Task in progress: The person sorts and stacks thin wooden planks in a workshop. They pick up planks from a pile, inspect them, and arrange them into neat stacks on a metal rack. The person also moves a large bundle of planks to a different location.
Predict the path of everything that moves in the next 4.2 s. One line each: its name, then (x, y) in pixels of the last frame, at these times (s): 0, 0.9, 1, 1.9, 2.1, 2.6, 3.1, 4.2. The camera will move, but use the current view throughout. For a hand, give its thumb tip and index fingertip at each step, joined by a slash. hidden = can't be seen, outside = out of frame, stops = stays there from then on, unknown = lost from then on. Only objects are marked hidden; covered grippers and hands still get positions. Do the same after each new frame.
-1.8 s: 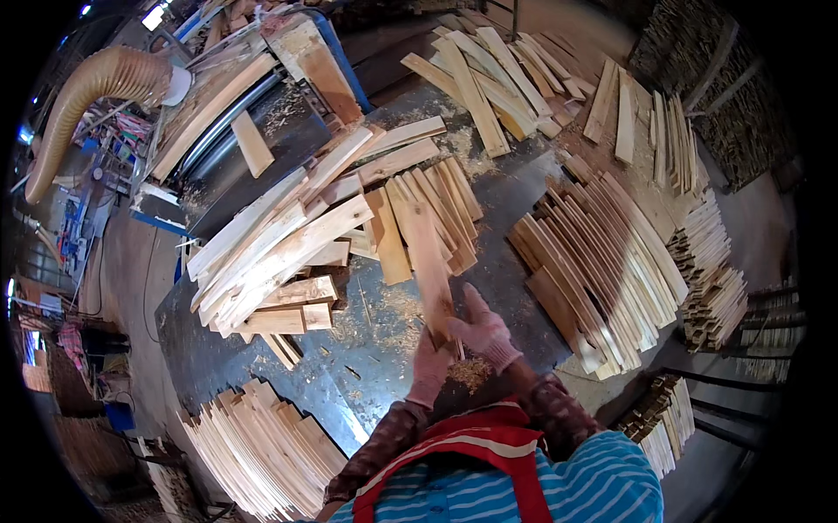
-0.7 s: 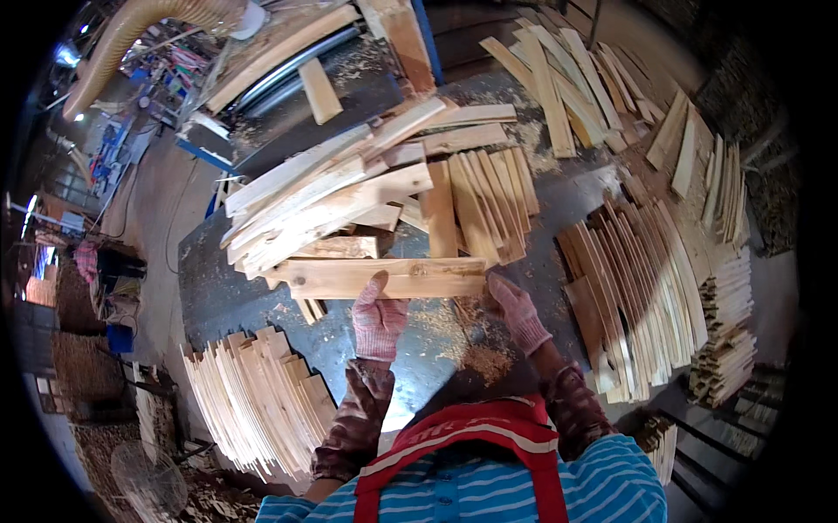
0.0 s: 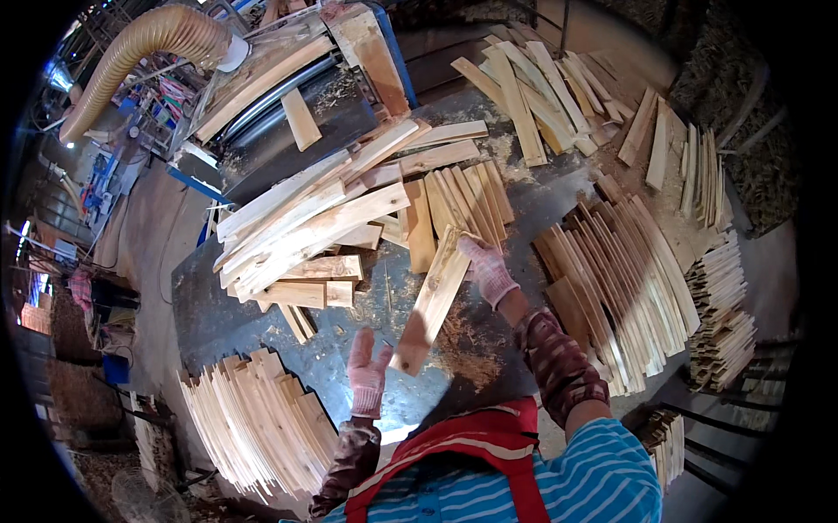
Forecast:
medium wooden plank with end knot: (432, 301) (402, 273) (399, 274) (406, 282) (436, 257) (562, 311) (570, 327) (570, 327)
short golden wooden plank: (419, 226) (432, 254) (437, 278) (440, 290) (440, 291) (438, 296) (427, 285) (433, 350)
short pale wooden plank: (441, 209) (441, 209) (441, 209) (441, 209) (441, 209) (441, 209) (446, 204) (473, 317)
left hand: (377, 341)/(366, 328) (396, 326)/(400, 314) (397, 329)/(404, 313) (410, 349)/(412, 326) (448, 348)/(445, 325) (436, 299)/(417, 283) (421, 281)/(423, 273) (426, 355)/(434, 342)
right hand: (461, 239)/(458, 237) (444, 283)/(442, 287) (452, 314)/(453, 315) (442, 325)/(449, 309) (425, 314)/(450, 278) (576, 335)/(590, 317) (448, 252)/(464, 231) (487, 358)/(486, 339)

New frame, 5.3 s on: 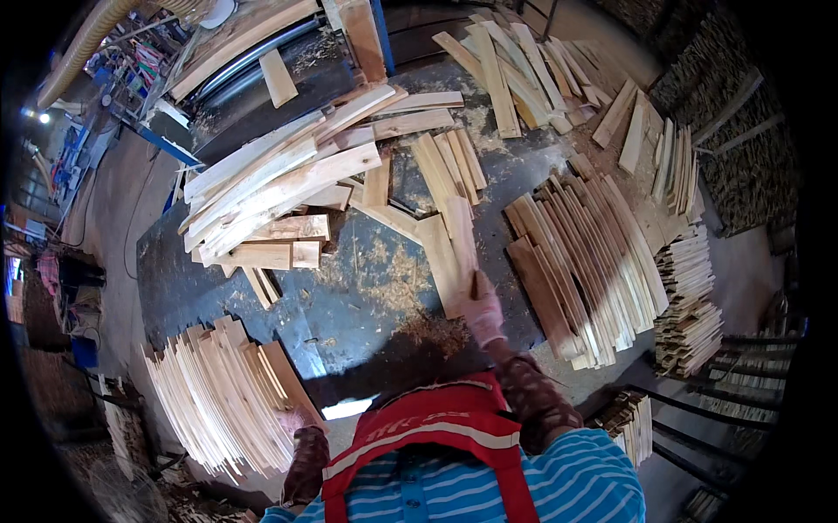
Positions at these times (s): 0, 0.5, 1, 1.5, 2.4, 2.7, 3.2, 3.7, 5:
short pale wooden plank: (440, 265) (408, 263) (363, 300) (309, 389) (289, 389) stops
short plank with dark streak: (461, 248) (427, 258) (426, 273) (424, 278) (362, 306) (357, 318) (357, 320) (353, 311) (353, 311)
long narrow wooden plank: (390, 218) (390, 218) (390, 218) (390, 218) (390, 218) (374, 204) (370, 216) (367, 214) (366, 181)
left hand: (293, 403)/(274, 404) (389, 323)/(388, 310) (367, 319)/(381, 309) (310, 397)/(312, 402) (378, 320)/(378, 314) (362, 333)/(368, 327) (357, 321)/(343, 314) (372, 253)/(384, 249) (322, 281)/(345, 280)
right hand: (458, 293)/(477, 269) (427, 320)/(458, 281) (441, 304)/(423, 298) (469, 313)/(469, 311) (391, 314)/(395, 290) (412, 245)/(415, 220) (404, 265)/(412, 241) (404, 281)/(415, 262) (451, 213)/(459, 184)

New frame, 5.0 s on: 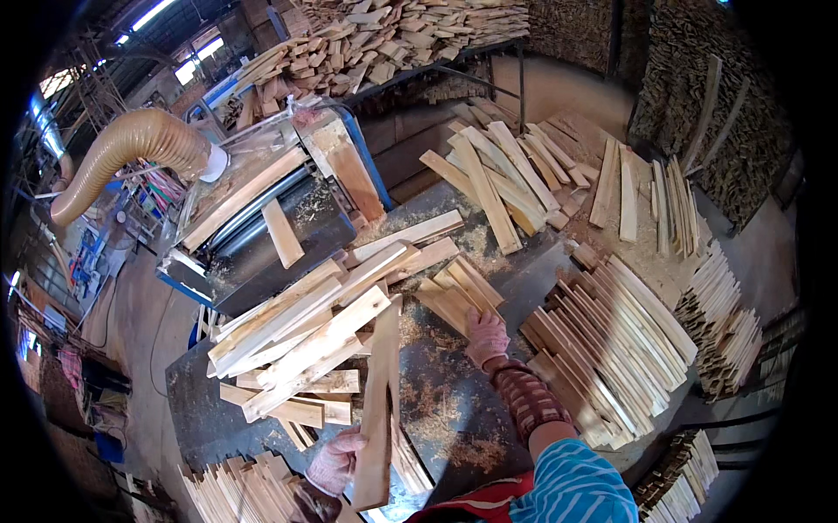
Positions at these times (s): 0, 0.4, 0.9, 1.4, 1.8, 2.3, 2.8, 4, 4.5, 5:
long narrow wooden plank: (380, 399) (419, 387) (410, 371) stops
bunch of short wooden planks: (452, 303) (474, 348) (453, 372) (421, 410) (414, 421) (414, 435) (372, 476) (345, 507) (322, 510) (322, 510)
small bunch of short planks: (477, 281) (477, 281) (477, 281) (477, 281) (477, 281) (477, 281) (477, 281) (464, 287) (404, 376) (359, 451)
left hand: (359, 440)/(379, 434) (426, 428)/(430, 426) (460, 403)/(460, 391) (426, 426)/(433, 414) (404, 435)/(420, 423) (413, 452)/(424, 443) (390, 483)/(395, 463) (357, 520)/(328, 517) (394, 447)/(354, 426) (385, 463)/(379, 451)
right hand: (471, 341)/(473, 312) (491, 395)/(495, 362) (466, 414)/(478, 386) (454, 438)/(462, 408) (465, 418)/(453, 416) (459, 451)/(454, 434) (445, 461)/(439, 445) (471, 308)/(474, 305) (440, 415)/(428, 404) (407, 487)/(402, 474)

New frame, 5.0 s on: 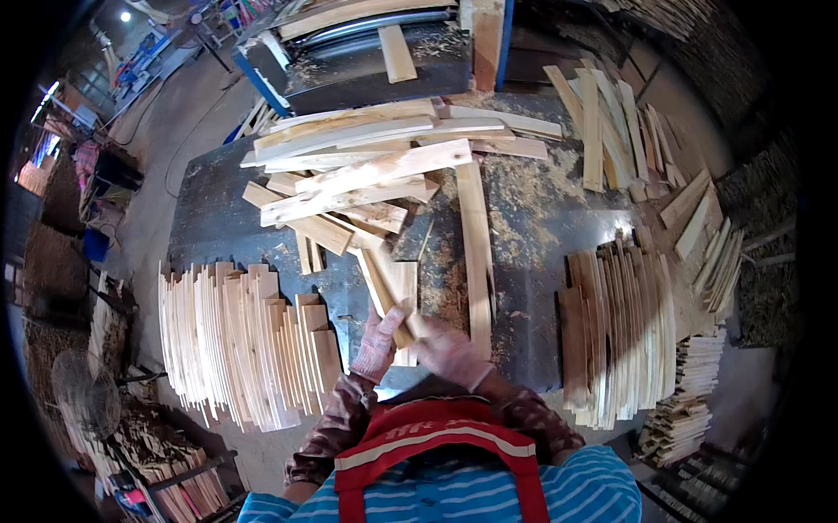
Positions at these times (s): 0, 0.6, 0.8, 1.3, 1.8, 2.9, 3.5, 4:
long narrow wooden plank: (475, 255) (478, 235) (494, 234) (377, 268) (274, 289) (234, 186) stops
small bunch of short planks: (385, 288) (325, 353) (330, 354) (322, 352) (311, 348) stops
long pale knotted plank: (386, 167) (386, 167) (386, 167) (386, 167) (386, 167) (414, 221) (442, 264) (275, 212)
wooden plank with dark knot: (299, 218) (299, 218) (299, 218) (299, 218) (299, 218) (304, 210) (320, 271) (330, 302)
long golden wooden plank: hidden hidden hidden hidden hidden (346, 218) (363, 294) (366, 322)
left hand: (400, 314)/(396, 300) (336, 373)/(308, 360) (338, 352)/(316, 337) (377, 297)/(378, 279) (230, 315)/(235, 308) (324, 221)/(331, 221) (356, 324)/(364, 317) (341, 337)/(353, 326)
right hand: (409, 350)/(409, 334) (474, 306)/(501, 276) (500, 321)/(525, 296) (451, 357)/(458, 321) (413, 305)/(423, 269) (455, 268)/(466, 263) (482, 321)/(478, 320) (303, 222)/(313, 221)

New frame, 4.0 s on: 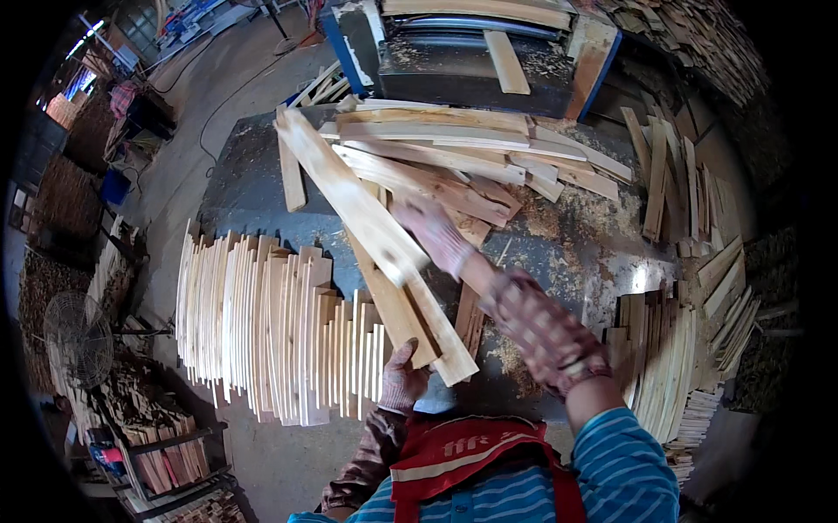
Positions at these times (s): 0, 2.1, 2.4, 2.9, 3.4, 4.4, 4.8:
long pale knotted plank: (351, 196) (316, 161) (316, 161) (316, 161) (316, 161) hidden hidden
wooden plank with dark knot: (393, 303) (391, 362) stops
long golden wooden plank: (439, 333) (493, 272) (473, 266) (517, 283) (511, 291) stops
pair of narrow wooden strips: (380, 231) (380, 231) (380, 231) (376, 214) (384, 218) (405, 251) (324, 314)
long reddish knotted plank: (426, 183) (426, 183) (426, 183) (426, 183) (417, 165) (559, 271) (559, 271)
left hand: (408, 345)/(417, 334) (378, 242)/(383, 239) (460, 283)/(465, 277) (385, 248)/(350, 236) (390, 233)/(389, 231) (453, 344)/(453, 330) (291, 287)/(301, 282)
right hand: (399, 218)/(405, 218) (507, 315)/(467, 306) (491, 320)/(468, 315) (478, 351)/(502, 328) (478, 219)/(487, 189) (432, 294)/(434, 267) (464, 320)/(461, 305)

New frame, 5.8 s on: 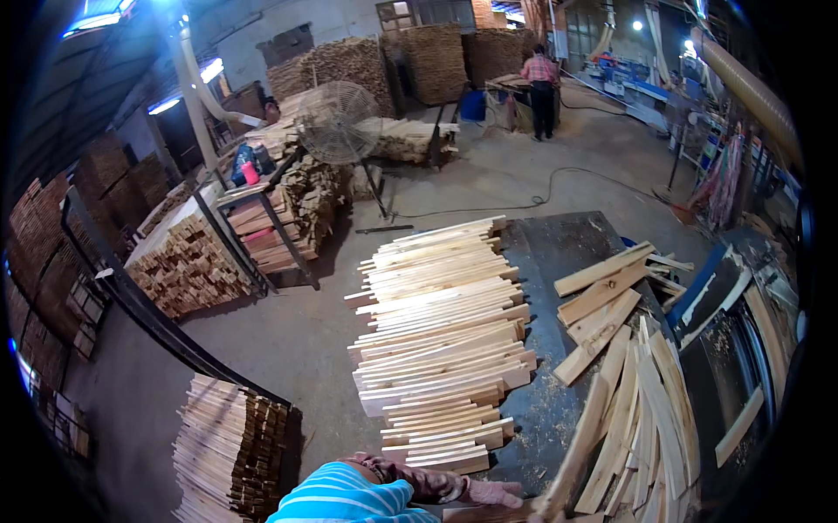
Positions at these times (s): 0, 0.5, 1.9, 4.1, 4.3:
long bark-edged wooden plank: (576, 445) (574, 487) outside outside outside
left hand: (520, 502)/(522, 500) (517, 507)/(519, 505) outside outside outside
right hand: (573, 492)/(598, 478) outside outside outside outside

